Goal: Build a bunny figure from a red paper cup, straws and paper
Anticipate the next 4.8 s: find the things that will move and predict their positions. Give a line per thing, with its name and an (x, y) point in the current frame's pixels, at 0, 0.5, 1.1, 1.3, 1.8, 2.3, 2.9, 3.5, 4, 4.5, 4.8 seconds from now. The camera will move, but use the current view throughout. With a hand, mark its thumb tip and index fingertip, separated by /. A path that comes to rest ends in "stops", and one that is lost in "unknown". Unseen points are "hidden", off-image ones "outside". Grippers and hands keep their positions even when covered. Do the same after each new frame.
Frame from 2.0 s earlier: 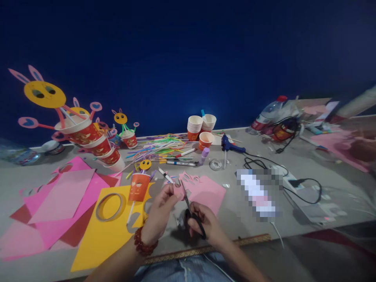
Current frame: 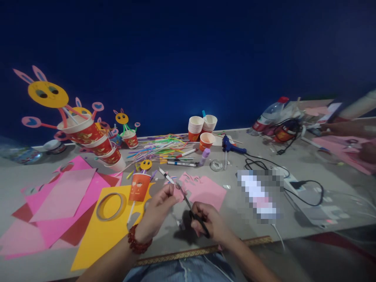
left hand: (181, 195)/(179, 199) (181, 195)/(177, 200) (180, 196)/(175, 201) (179, 197)/(174, 201) (179, 196)/(175, 201) (179, 196)/(173, 202) (177, 194)/(172, 199) stops

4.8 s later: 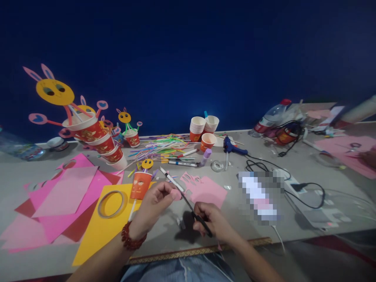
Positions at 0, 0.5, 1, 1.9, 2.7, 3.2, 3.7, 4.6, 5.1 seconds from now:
black-handled scissors: (193, 211) (200, 195) (199, 186) (195, 210) (194, 209) (195, 210) (196, 210) (201, 197) (196, 190)
small pink paper cutout: (176, 194) (179, 196) (182, 197) (179, 195) (180, 195) (180, 196) (179, 196) (180, 196) (183, 202)
left hand: (178, 192)/(173, 195) (180, 194)/(176, 197) (183, 195)/(181, 199) (183, 195)/(178, 199) (184, 194)/(177, 199) (184, 196)/(178, 199) (184, 196)/(178, 199) (183, 197)/(177, 200) (186, 200)/(181, 204)
right hand: (190, 226)/(200, 220) (191, 208)/(196, 202) (182, 199)/(191, 189) (192, 227)/(200, 219) (190, 226)/(202, 217) (193, 227)/(204, 217) (194, 227)/(206, 216) (195, 212)/(200, 205) (181, 204)/(191, 194)

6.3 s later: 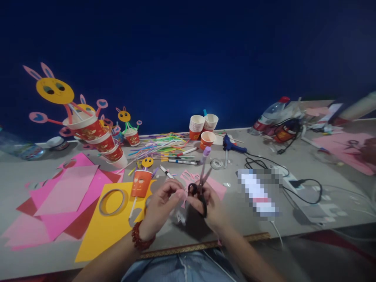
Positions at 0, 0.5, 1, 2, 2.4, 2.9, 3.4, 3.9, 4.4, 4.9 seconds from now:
black-handled scissors: (201, 186) (197, 208) (197, 208) (200, 187) (196, 187) (196, 186) (191, 199) (189, 203) stops
right hand: (186, 200)/(194, 194) (195, 225)/(205, 214) (193, 226)/(206, 214) (183, 200)/(190, 189) (181, 200)/(188, 190) (181, 198)/(190, 188) (184, 208)/(192, 203) (183, 215)/(191, 211) stops

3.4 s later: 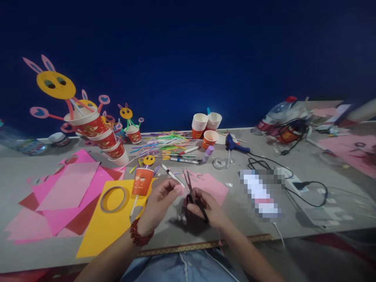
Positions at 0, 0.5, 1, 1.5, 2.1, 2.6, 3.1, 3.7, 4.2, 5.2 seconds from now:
black-handled scissors: (193, 198) (191, 202) (192, 203) (191, 203) (192, 203) (194, 206) (197, 207) (198, 206) (199, 207) (208, 189)
right hand: (186, 207)/(194, 202) (185, 214)/(193, 211) (185, 214)/(194, 211) (184, 215)/(193, 211) (185, 216)/(196, 211) (190, 221)/(203, 212) (193, 221)/(207, 212) (194, 223)/(208, 212) (196, 224)/(209, 213) (214, 194)/(216, 194)

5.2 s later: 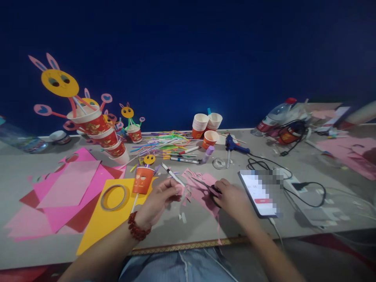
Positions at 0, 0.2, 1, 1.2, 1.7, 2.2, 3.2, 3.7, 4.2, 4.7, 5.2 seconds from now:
small pink paper cutout: (180, 189) (180, 190) (187, 194) (184, 199) (183, 199) (182, 194) (177, 196) stops
white marker with blue tip: (185, 160) (185, 160) (185, 160) (185, 160) (185, 160) (185, 160) (185, 160) (181, 159) (188, 196) (202, 200) (224, 186)
left hand: (182, 187)/(178, 191) (181, 188)/(178, 192) (172, 188)/(174, 196) (185, 196)/(183, 201) (184, 196)/(181, 200) (171, 192)/(171, 192) (166, 198)/(169, 196) (173, 205)/(181, 197) (173, 199)/(176, 195) (181, 206)/(181, 206) (163, 211)/(170, 210)
right hand: (214, 194)/(216, 193) (214, 198)/(216, 193) (189, 194)/(193, 196) (186, 197)/(190, 198) (183, 198)/(187, 202) (181, 193)/(183, 196) (185, 180)/(186, 182) (183, 160)/(183, 159) (185, 196)/(185, 197) (182, 197)/(187, 205) (208, 181)/(212, 189)

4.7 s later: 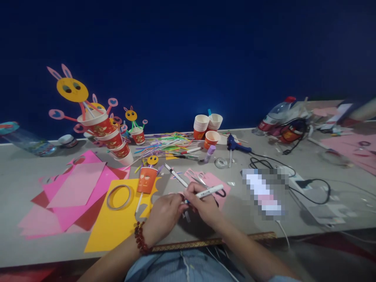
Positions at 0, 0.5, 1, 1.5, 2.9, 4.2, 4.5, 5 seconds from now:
white marker with blue tip: (204, 193) (225, 181) (195, 186) stops
left hand: (184, 202)/(184, 203) (167, 208)/(174, 208) (173, 213)/(182, 206) (176, 214)/(184, 202) stops
right hand: (185, 193)/(190, 202) (210, 178)/(214, 186) (187, 189)/(189, 191) (187, 191)/(188, 194) (188, 192)/(189, 194) (186, 192)/(186, 195) stops

